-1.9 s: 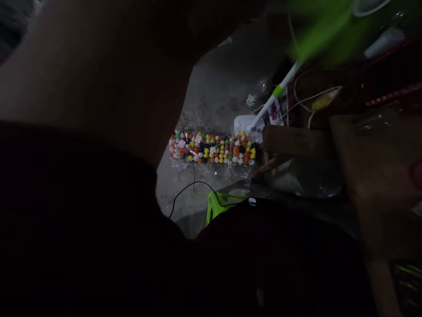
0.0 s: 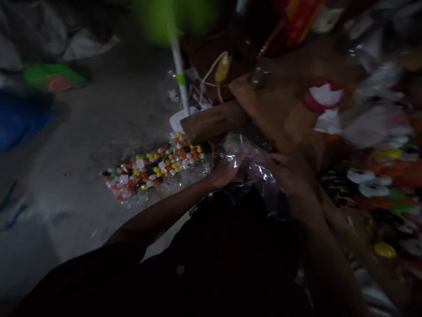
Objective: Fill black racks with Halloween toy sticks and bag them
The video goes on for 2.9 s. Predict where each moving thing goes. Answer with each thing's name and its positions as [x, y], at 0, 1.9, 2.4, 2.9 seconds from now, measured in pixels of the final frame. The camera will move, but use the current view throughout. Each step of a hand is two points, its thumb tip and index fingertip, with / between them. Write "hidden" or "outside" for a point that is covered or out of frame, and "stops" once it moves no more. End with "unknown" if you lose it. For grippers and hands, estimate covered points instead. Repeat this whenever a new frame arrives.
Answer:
clear plastic bag: [254, 169] outside outside outside
left hand: [251, 151]/[257, 166] outside [417, 128]/[421, 125] [419, 137]/[407, 134]
right hand: [253, 154]/[254, 162] outside unknown

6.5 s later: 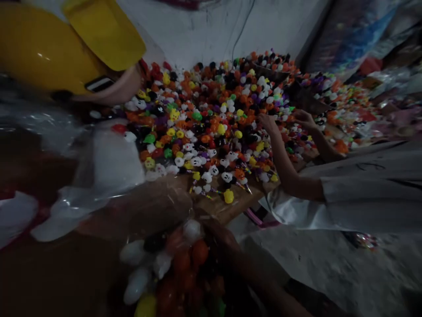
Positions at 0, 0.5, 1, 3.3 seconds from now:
clear plastic bag: [165, 227] [160, 230] [154, 234] [158, 246]
black rack filled with Halloween toy sticks: [177, 277] [174, 281] [171, 285] [172, 298]

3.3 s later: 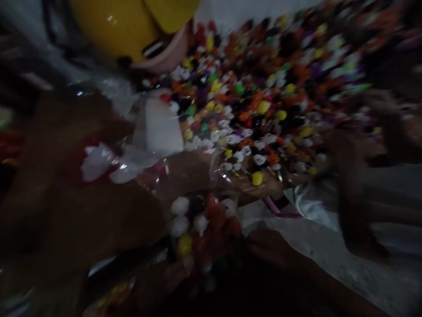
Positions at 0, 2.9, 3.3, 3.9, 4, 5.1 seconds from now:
clear plastic bag: [196, 203] [198, 172] [201, 168] [199, 179] [200, 181] [203, 183]
black rack filled with Halloween toy sticks: [207, 242] [198, 196] [197, 185] [191, 197] stops
right hand: [248, 245]/[247, 251] [222, 231]/[224, 235] [233, 208]/[231, 209] [246, 194]/[240, 186] [243, 202]/[241, 187] [250, 214]/[248, 208]

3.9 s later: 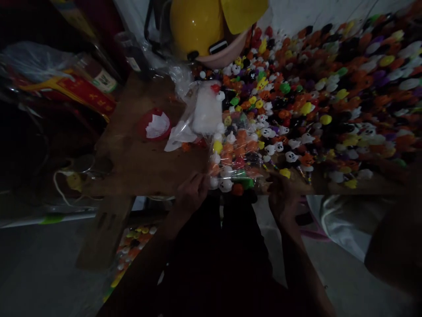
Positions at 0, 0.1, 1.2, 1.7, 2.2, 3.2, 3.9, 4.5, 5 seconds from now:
clear plastic bag: [236, 154] [236, 156] [243, 154] [239, 157] [233, 153] [235, 155] [250, 154] [247, 156] [238, 157]
small white paper label: hidden hidden hidden hidden hidden [210, 187] [292, 186] [238, 172] [243, 145]
left hand: [207, 177]/[208, 180] [206, 177]/[209, 174] [245, 182]/[243, 176] [249, 204]/[256, 198] [224, 188]/[229, 180] [209, 185]/[208, 176] [253, 210]/[253, 184] [243, 195]/[254, 186] [246, 199]/[252, 192]
right hand: [274, 181]/[269, 174] [269, 186]/[270, 175] [276, 198]/[273, 194] unknown

